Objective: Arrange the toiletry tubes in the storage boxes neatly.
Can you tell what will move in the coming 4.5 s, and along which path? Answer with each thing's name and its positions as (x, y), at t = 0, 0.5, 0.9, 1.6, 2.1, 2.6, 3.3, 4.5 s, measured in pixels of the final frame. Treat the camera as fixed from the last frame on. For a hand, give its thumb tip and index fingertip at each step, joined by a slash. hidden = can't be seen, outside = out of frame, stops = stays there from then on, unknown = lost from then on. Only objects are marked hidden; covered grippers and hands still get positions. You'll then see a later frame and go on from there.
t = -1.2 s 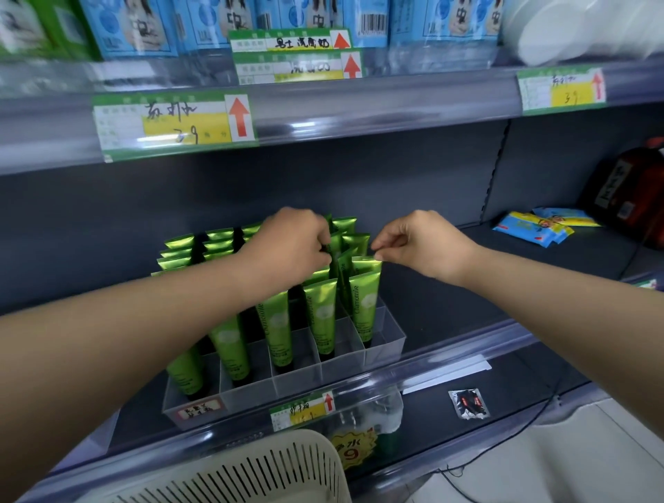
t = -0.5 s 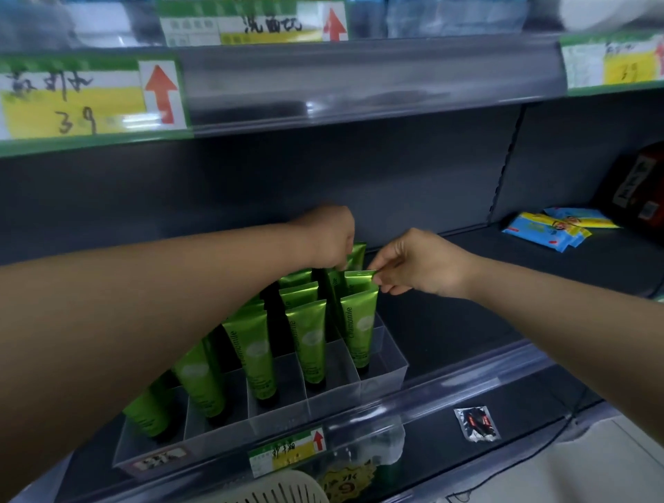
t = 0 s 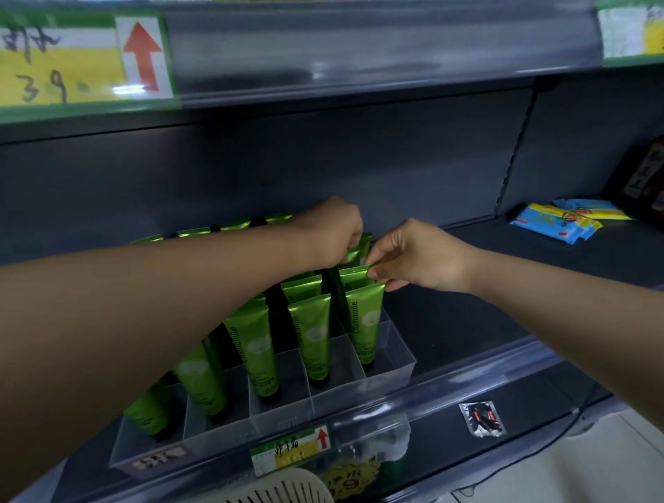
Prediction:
green toiletry tube: (336, 276) (332, 278) (342, 263) stops
green toiletry tube: (358, 251) (358, 251) (358, 251) (350, 246) (335, 247) stops
green toiletry tube: (341, 223) (341, 223) (341, 223) (341, 223) (341, 223) (341, 223) (341, 223) (315, 224)
left hand: (343, 254)/(352, 246) (342, 252)/(353, 244) (339, 208)/(339, 208) (323, 232)/(330, 226) (320, 225)/(333, 225) (320, 223)/(332, 221) (316, 205)/(314, 198) (309, 204)/(318, 212)
right hand: (368, 276)/(362, 271) (363, 274)/(356, 269) (376, 224)/(373, 229) (359, 241)/(356, 239) (342, 242)/(337, 238) (343, 246)/(333, 234) (339, 210)/(332, 199) (321, 222)/(316, 217)

